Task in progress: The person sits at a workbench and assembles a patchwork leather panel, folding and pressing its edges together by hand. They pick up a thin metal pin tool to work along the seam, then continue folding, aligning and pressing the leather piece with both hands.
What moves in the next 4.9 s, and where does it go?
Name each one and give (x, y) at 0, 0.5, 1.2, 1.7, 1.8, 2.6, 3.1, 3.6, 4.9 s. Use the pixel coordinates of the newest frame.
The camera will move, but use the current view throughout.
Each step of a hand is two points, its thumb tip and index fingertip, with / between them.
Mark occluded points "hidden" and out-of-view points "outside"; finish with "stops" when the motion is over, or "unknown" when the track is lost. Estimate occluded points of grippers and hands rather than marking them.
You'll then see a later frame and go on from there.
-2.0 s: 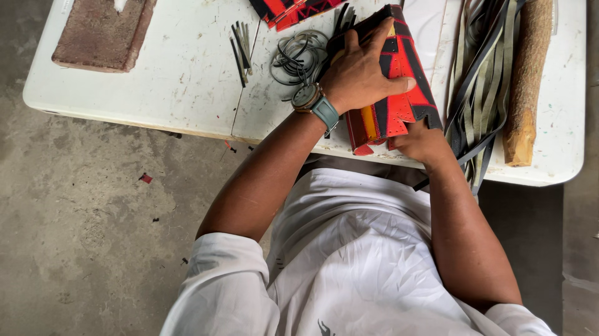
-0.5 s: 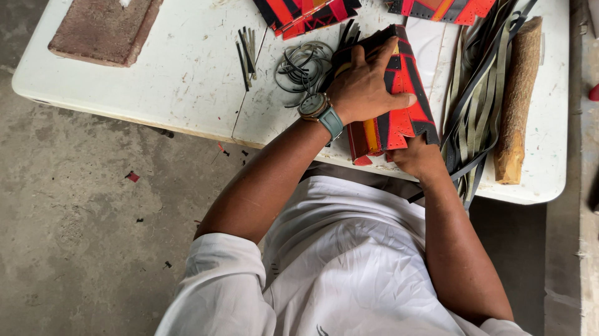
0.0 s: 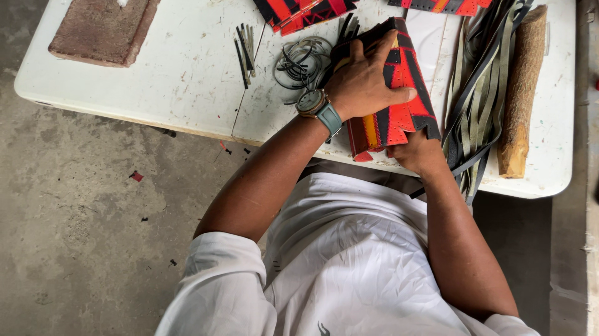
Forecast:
red and black patchwork leather pouch: (389, 89) (412, 94) (407, 102) (407, 101) (406, 100) (402, 104) (400, 108) (388, 102) (377, 85)
left hand: (409, 98)/(389, 28) (429, 95)/(409, 28) (411, 101)/(392, 42) (410, 101)/(391, 38) (411, 101)/(391, 37) (409, 101)/(391, 43) (411, 104)/(389, 47) (410, 72)/(387, 56) (389, 60)/(360, 43)
right hand: (388, 145)/(391, 125) (392, 145)/(413, 136) (390, 153)/(397, 131) (389, 158)/(396, 143) (388, 160)/(390, 151) (390, 164)/(393, 162) (384, 161)/(386, 159) (367, 144)/(368, 141) (369, 132)/(370, 123)

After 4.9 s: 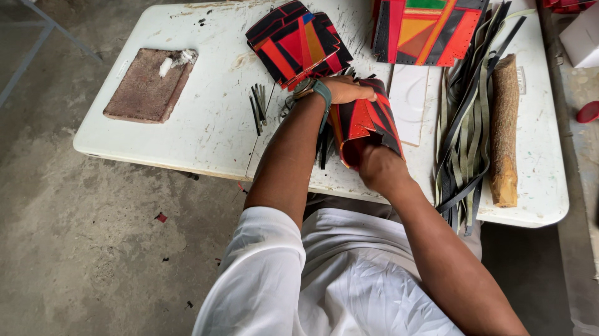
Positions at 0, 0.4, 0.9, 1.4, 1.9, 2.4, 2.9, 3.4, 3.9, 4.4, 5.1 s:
right hand: (363, 160)/(364, 152) (337, 121)/(348, 102) (349, 149)/(358, 146) (353, 166)/(352, 151) (347, 164)/(355, 162) (342, 162)/(350, 162) (344, 163)/(351, 167) (347, 136)/(349, 133) (351, 125)/(355, 111) (362, 148)/(364, 143) (358, 168)/(351, 148)

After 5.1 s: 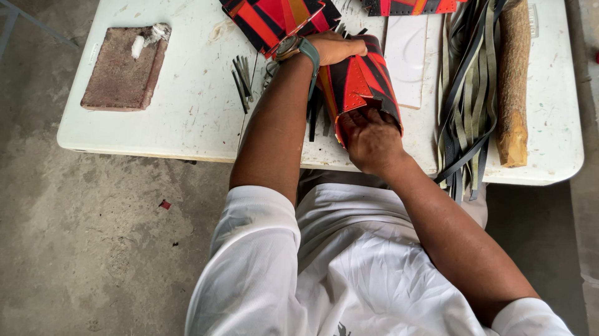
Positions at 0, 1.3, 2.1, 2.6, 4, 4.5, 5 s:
red and black patchwork leather pouch: (360, 84) (363, 85) (355, 94) (412, 82) (356, 108) (389, 71) (393, 124)
left hand: (365, 52)/(347, 48) (366, 51)/(352, 38) (356, 58)/(335, 47) (324, 70)/(316, 16) (319, 57)/(305, 82) (317, 11)/(324, 36) (376, 113)/(372, 61)
right hand: (355, 138)/(346, 117) (357, 129)/(363, 131) (350, 131)/(349, 111) (378, 91)/(382, 50) (394, 187)/(379, 148) (399, 125)/(415, 86) (355, 154)/(365, 92)

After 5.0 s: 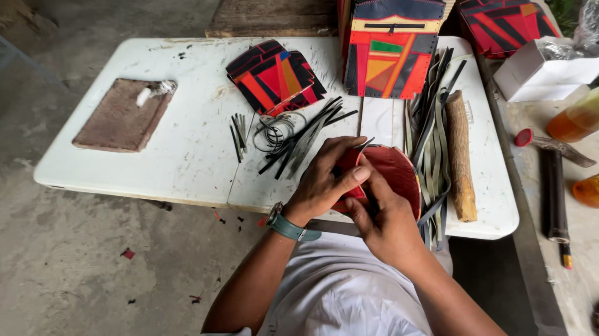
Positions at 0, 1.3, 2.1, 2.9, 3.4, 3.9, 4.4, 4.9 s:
red and black patchwork leather pouch: (379, 179) (359, 150) (345, 150) (348, 157) (343, 156) (341, 140) (345, 136) (346, 138)
thin grey pin-like strip: hidden (238, 131) hidden (400, 168) (390, 183) (387, 160) (390, 155) (390, 155)
left hand: (368, 169)/(363, 133) (236, 144)/(227, 145) (288, 168)/(289, 166) (389, 165)/(380, 122) (379, 173)/(385, 142) (377, 156)/(383, 127) (381, 153)/(387, 125) (382, 155)/(387, 126)
right hand: (350, 201)/(360, 154) (384, 173)/(414, 149) (322, 169)/(324, 155) (400, 166)/(392, 159) (396, 176)/(390, 173) (386, 164)/(380, 164) (390, 158)/(384, 158) (390, 160)/(383, 159)

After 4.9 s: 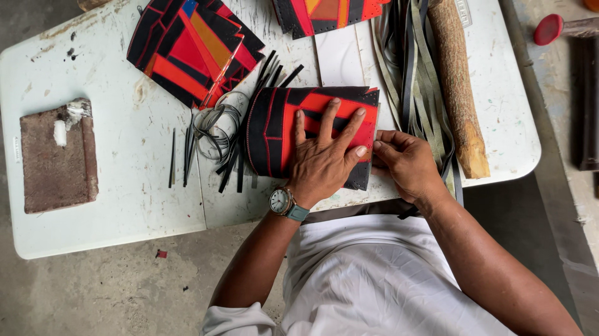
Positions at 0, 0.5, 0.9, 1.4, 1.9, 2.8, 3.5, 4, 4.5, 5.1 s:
right hand: (376, 141)/(368, 138) (378, 141)/(370, 138) (378, 141)/(369, 138) (379, 142)/(370, 138) (380, 142)/(368, 138) (380, 141)/(368, 138) (381, 141)/(369, 138) (390, 131)/(372, 126) (387, 117)/(371, 107) (379, 94)/(368, 105)

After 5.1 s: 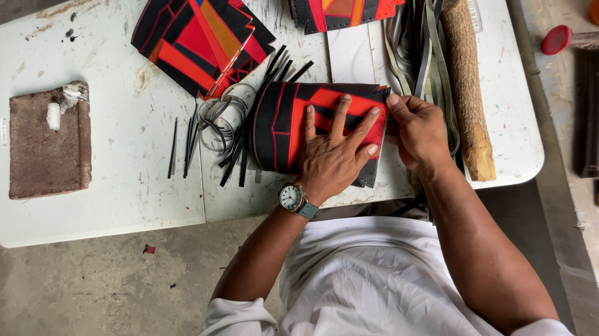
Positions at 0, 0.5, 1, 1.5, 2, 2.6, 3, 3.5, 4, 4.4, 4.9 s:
thin grey pin-like strip: (385, 133) (379, 135) (377, 137) (377, 143) (376, 144) (375, 143) (376, 142) (376, 144) (377, 146) (379, 152) (385, 127)
left hand: (374, 149)/(375, 109) (368, 144)/(368, 106) (364, 137)/(362, 100) (367, 184)/(371, 119) (365, 177)/(371, 128) (362, 167)/(370, 127) (363, 167)/(370, 126) (363, 166)/(372, 125) (364, 137)/(382, 127) (373, 142)/(378, 140) (377, 94)/(390, 82)
right hand: (394, 96)/(381, 106) (386, 123)/(376, 132) (419, 68)/(398, 72) (381, 158)/(378, 151) (379, 162)/(376, 155) (378, 162)/(373, 154) (379, 162)/(376, 155) (381, 164)/(376, 155) (375, 169)/(382, 141) (376, 170)/(384, 140) (380, 170)/(390, 136)

